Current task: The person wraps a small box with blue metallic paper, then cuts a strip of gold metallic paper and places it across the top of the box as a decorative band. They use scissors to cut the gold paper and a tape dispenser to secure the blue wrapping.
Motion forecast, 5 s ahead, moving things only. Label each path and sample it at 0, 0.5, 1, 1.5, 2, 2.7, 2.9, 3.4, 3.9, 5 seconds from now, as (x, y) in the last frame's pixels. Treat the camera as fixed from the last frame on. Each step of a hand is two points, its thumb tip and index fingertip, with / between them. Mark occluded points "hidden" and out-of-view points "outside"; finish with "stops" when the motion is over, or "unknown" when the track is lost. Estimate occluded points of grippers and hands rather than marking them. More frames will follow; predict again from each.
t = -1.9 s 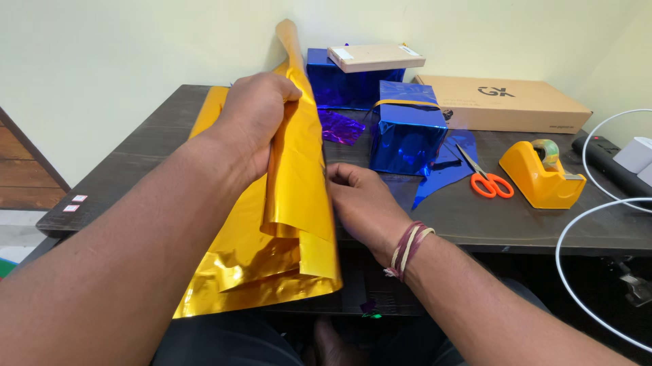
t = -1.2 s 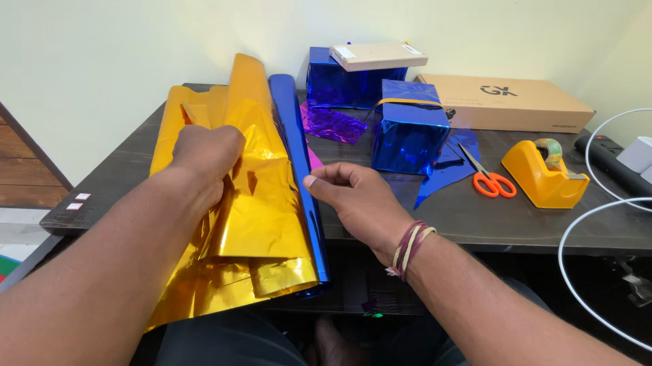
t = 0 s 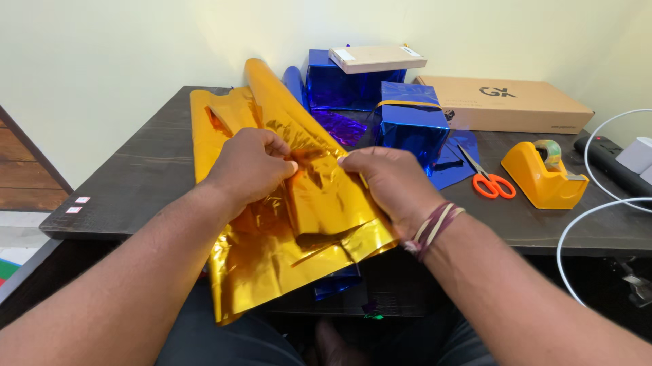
gold metallic wrapping paper roll: (285, 193) (287, 196) (271, 193) (268, 191) (266, 193) (263, 191) (265, 189) (276, 198) (276, 198) (260, 190)
left hand: (294, 166)/(286, 159) (297, 173)/(299, 165) (266, 139)/(272, 146) (258, 142)/(260, 146) (250, 141)/(256, 145) (246, 141)/(248, 144) (253, 146)/(254, 148) (268, 162)/(240, 144) (265, 158)/(233, 127) (255, 149)/(235, 134)
right hand: (344, 160)/(340, 166) (307, 171)/(308, 172) (268, 251)/(284, 175) (325, 254)/(314, 194) (340, 241)/(317, 196) (312, 298)/(330, 283) (293, 222)/(333, 248) (311, 213)/(331, 189) (310, 220)/(333, 197) (292, 185)/(301, 182)

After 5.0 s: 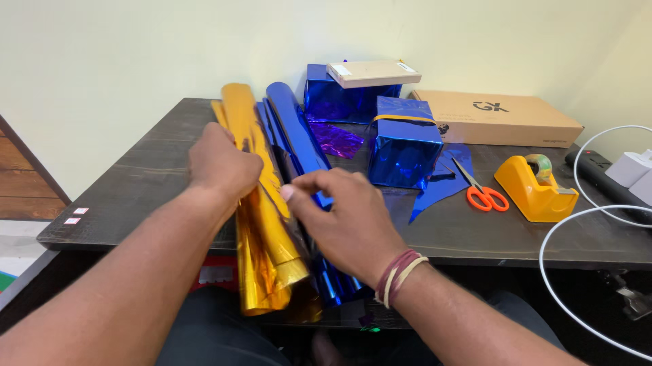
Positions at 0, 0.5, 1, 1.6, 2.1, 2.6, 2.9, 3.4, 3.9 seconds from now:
gold metallic wrapping paper roll: (257, 198) (230, 199) (226, 207) (218, 202) (197, 203) (164, 211) (141, 209) (129, 209) (148, 191)
blue metallic wrapping paper roll: (306, 168) (298, 197) (288, 192) (281, 194) (257, 190) (225, 193) (204, 200) (186, 200) (212, 197)
left hand: (252, 157)/(233, 143) (222, 163)/(231, 162) (260, 157)/(229, 171) (264, 193)/(238, 169) (245, 187)/(224, 165) (214, 185)/(196, 162) (196, 191)/(181, 162) (181, 190)/(166, 154) (221, 169)/(183, 136)
right hand: (289, 193)/(298, 190) (302, 205)/(323, 179) (284, 237)/(283, 207) (292, 214)/(302, 179) (279, 222)/(277, 186) (246, 220)/(245, 186) (222, 223)/(227, 183) (202, 218)/(212, 186) (248, 198)/(249, 178)

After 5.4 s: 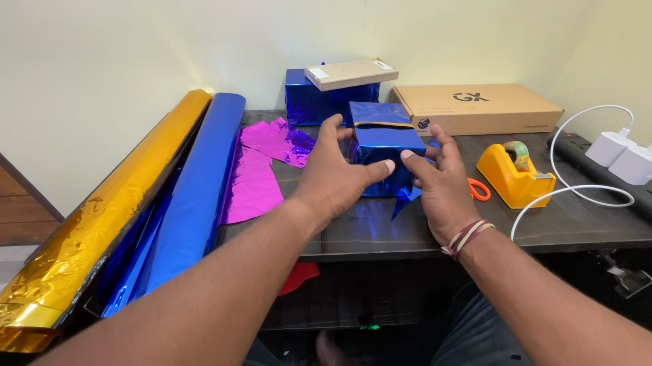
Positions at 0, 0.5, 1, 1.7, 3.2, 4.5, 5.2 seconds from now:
small blue wrapped box: (385, 149) (370, 167) (369, 168) (363, 169) (352, 157) (348, 145) (348, 145)
thin gold paper strip: (383, 124) (370, 143) (368, 143) (354, 136) (337, 118) stops
yellow tape dispenser: (515, 176) (515, 176) (515, 176) (515, 176) (515, 176) (513, 181) (480, 152)
left hand: (390, 167)/(337, 116) (338, 141)/(318, 129) (338, 147)/(335, 153) (316, 147)/(312, 151) (355, 182)/(349, 125) (356, 172)/(360, 104) (350, 190)/(343, 140)
right hand: (406, 155)/(429, 126) (422, 143)/(397, 150) (426, 142)/(396, 148) (419, 141)/(392, 139) (389, 138)/(375, 132) (497, 175)/(521, 142) (469, 156)/(479, 116)

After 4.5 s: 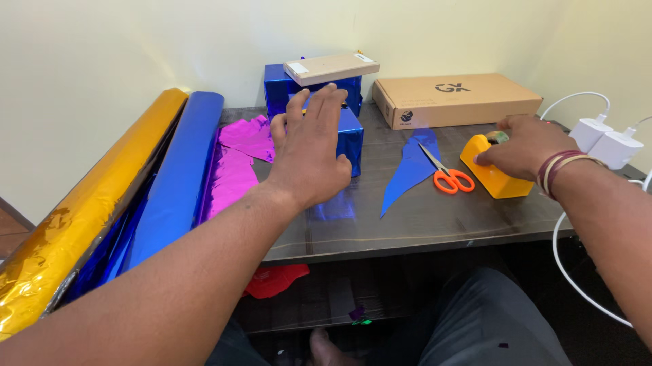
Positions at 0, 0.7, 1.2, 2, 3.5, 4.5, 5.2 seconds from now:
yellow tape dispenser: (496, 166) (463, 138) (376, 180) (361, 196) stops
piece of clear tape: hidden hidden hidden hidden hidden (410, 163) (407, 180)
left hand: (339, 162)/(341, 92) (334, 181)/(324, 130) (352, 192)/(333, 141) (355, 203)/(346, 162) stops
right hand: (480, 161)/(503, 127) (452, 142)/(461, 101) (373, 195)/(359, 143) (386, 163)/(378, 179) (381, 171)/(377, 163) (420, 154)/(423, 131) (415, 177)/(423, 149)

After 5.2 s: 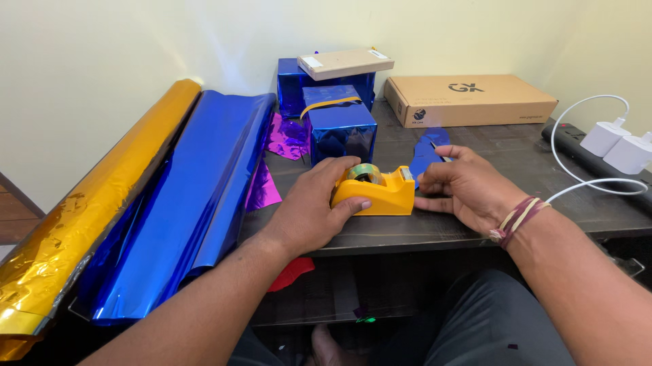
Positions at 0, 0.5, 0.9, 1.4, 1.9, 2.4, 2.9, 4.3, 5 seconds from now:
small blue wrapped box: (339, 126) (339, 126) (339, 126) (339, 126) (339, 126) (339, 126) (339, 126) (330, 130) (352, 138)
yellow tape dispenser: (374, 192) (373, 192) (373, 192) (373, 194) (413, 166) (483, 143) (498, 156) (504, 161) (504, 161)
piece of clear tape: (417, 181) (420, 150) (381, 148) (373, 142) (429, 125) (515, 113) (526, 131) hidden (394, 107)
left hand: (367, 201)/(358, 160) (364, 202)/(355, 160) (366, 201)/(358, 158) (364, 203)/(356, 161) (366, 204)/(348, 163) (365, 206)/(349, 170) (365, 207)/(349, 172) (316, 186)/(310, 146) (295, 161)/(298, 153)
right hand: (425, 177)/(434, 151) (437, 151)/(449, 130) (392, 200)/(395, 124) (377, 208)/(386, 107) (419, 185)/(457, 91) (481, 152)/(541, 88) (490, 164)/(555, 110) (315, 148)/(386, 77) (360, 152)/(425, 76)

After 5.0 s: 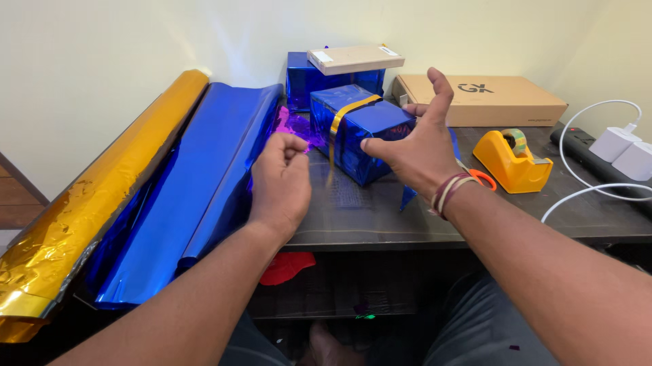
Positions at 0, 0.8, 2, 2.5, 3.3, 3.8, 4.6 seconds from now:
small blue wrapped box: (362, 132) (381, 157) (394, 164) stops
thin gold paper strip: (344, 109) (344, 109) (344, 109) (344, 109) (344, 109) (344, 109) (399, 160)
piece of clear tape: (403, 103) (415, 108) (421, 101) (402, 95) (401, 94) (402, 95) (408, 106)
left hand: (302, 154)/(305, 146) (297, 149)/(299, 141) (316, 89)/(317, 92) (396, 92)/(396, 101) (389, 93)/(392, 100) (394, 92)/(397, 100) (394, 173)/(372, 81)
right hand: (367, 147)/(437, 72) (438, 172)/(468, 72) (437, 110)/(466, 39) (416, 107)/(441, 21) (417, 89)/(411, 93) (413, 99)/(408, 98) (423, 108)/(420, 118)

